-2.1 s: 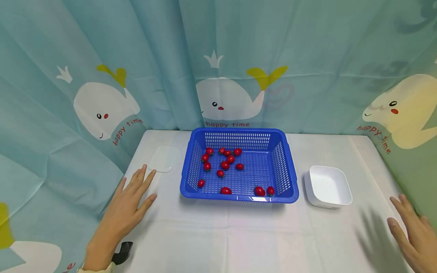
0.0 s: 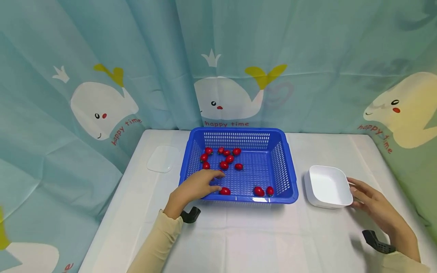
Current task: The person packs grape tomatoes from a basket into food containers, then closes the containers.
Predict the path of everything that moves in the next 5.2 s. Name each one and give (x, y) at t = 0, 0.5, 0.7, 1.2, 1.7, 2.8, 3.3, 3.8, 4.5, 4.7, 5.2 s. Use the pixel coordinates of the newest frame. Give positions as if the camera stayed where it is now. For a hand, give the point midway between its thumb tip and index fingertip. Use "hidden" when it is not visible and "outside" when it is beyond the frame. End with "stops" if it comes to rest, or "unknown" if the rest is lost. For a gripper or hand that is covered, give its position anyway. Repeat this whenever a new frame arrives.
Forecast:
white square food container: (329, 187) (329, 187) (328, 187) (322, 186) (319, 186) stops
red grape tomato: (225, 191) (225, 191) (225, 191) (225, 191) (227, 189) (262, 176) (280, 177) (310, 176) (343, 192) (337, 190) (333, 193)
left hand: (223, 184) (225, 188) (226, 191) (225, 194) (226, 191) (263, 179) (282, 179) (312, 176) (343, 192) (338, 190) (335, 194)
right hand: (349, 186) (348, 187) (348, 186) (339, 182) (334, 181) stops

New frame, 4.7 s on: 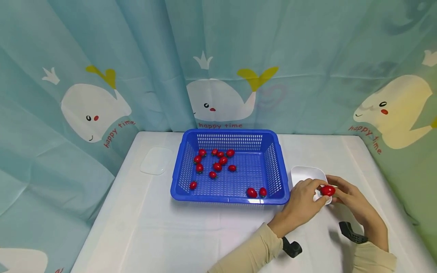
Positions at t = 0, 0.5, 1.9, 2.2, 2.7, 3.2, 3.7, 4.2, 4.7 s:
red grape tomato: (328, 190) (324, 193) (312, 187) (315, 191) stops
left hand: (329, 190) (326, 194) (332, 204) (339, 210) (337, 219) (301, 205) (270, 193) (256, 195) (251, 199)

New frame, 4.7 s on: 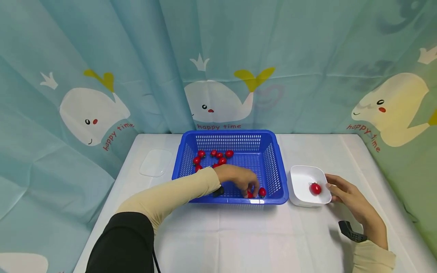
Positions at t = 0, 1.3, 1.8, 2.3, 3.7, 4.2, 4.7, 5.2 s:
white square food container: (310, 187) (310, 187) (310, 187) (310, 188) (310, 189) (310, 190) (310, 199) (309, 213)
red grape tomato: (251, 194) (306, 171) (317, 185) (312, 193) (314, 190) (312, 209) stops
left hand: (250, 199) (308, 174) (318, 186) (313, 194) (317, 194) (304, 196) (280, 190) (271, 193)
right hand: (325, 181) (325, 181) (326, 182) (326, 182) (326, 182) (324, 184) (326, 192) (322, 201)

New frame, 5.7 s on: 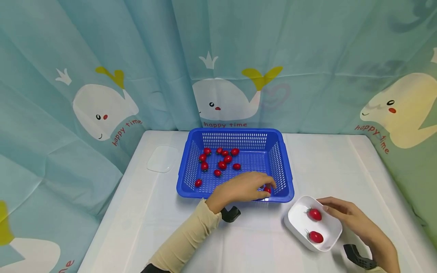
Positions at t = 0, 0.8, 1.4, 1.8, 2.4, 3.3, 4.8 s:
white square food container: (313, 224) (299, 230) (282, 236) (273, 241) (266, 243) (243, 232) (235, 231)
left hand: (273, 194) (272, 194) (266, 222) (252, 236) (242, 237) (219, 228) (205, 185)
right hand: (320, 207) (298, 210) (281, 215) (271, 220) (262, 221) (258, 217) (252, 217)

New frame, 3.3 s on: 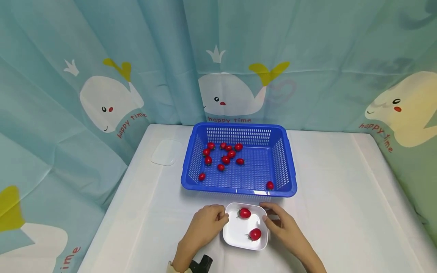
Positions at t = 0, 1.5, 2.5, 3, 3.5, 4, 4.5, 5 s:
small red grape tomato: (202, 177) hidden hidden hidden hidden hidden (210, 174) (217, 169)
left hand: (222, 221) (208, 179) (206, 180) (206, 180) (205, 181) (205, 181) (208, 177) (220, 173)

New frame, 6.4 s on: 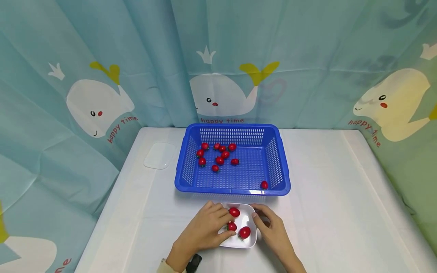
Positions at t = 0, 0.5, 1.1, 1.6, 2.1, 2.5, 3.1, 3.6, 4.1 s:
white square food container: (235, 225) (235, 225) (233, 236) (233, 236) (233, 236) (233, 236) (233, 236) (233, 236) (233, 240)
small red grape tomato: (231, 227) (230, 230) (227, 243) stops
left hand: (234, 229) (232, 225) (202, 194) (197, 191) (197, 190) (199, 185) (210, 177) (234, 161) (250, 162)
right hand: (250, 210) (252, 209) (284, 195) (286, 186) (282, 187) (283, 181) (268, 203) (257, 220) (253, 228)

